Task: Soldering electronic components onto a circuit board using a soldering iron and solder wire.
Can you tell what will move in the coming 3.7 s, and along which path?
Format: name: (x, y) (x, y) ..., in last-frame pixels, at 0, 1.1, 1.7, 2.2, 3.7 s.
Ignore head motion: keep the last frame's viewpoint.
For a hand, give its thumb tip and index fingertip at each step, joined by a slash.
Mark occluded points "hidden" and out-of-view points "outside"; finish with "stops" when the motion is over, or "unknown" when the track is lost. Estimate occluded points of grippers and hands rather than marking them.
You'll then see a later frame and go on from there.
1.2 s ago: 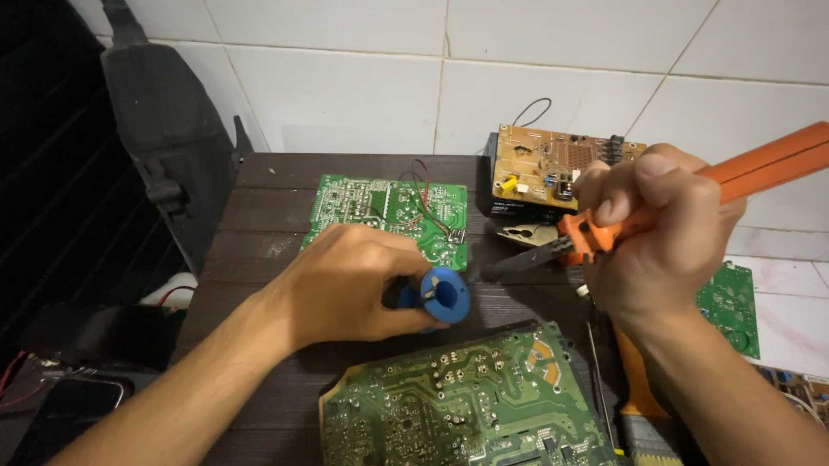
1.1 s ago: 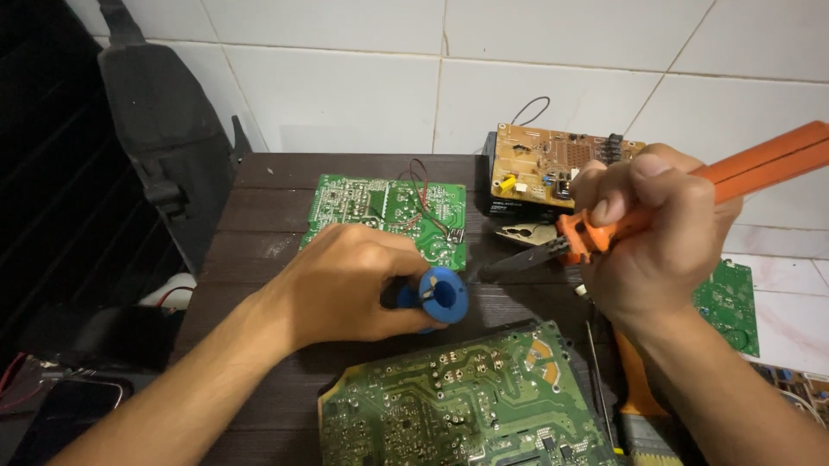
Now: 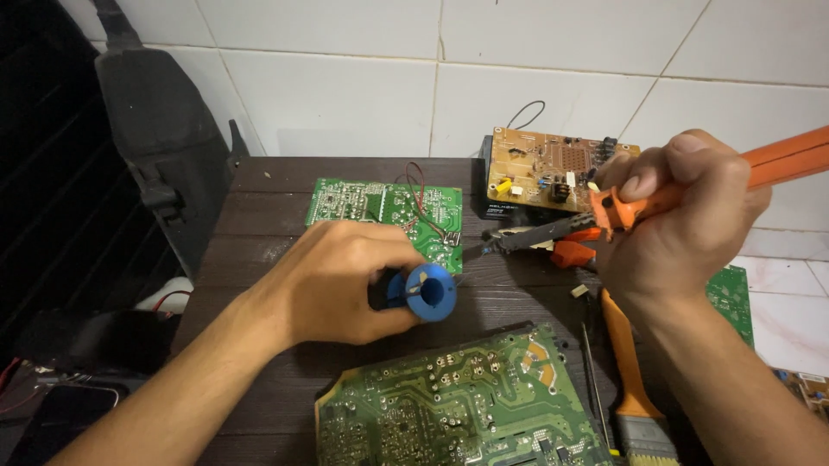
orange soldering iron: (674, 194) (646, 211) (645, 211) (641, 209) (650, 206)
right hand: (684, 155)/(669, 188) (626, 181)/(612, 220) (625, 179)/(612, 221) (624, 173)/(608, 221) (631, 176)/(613, 214)

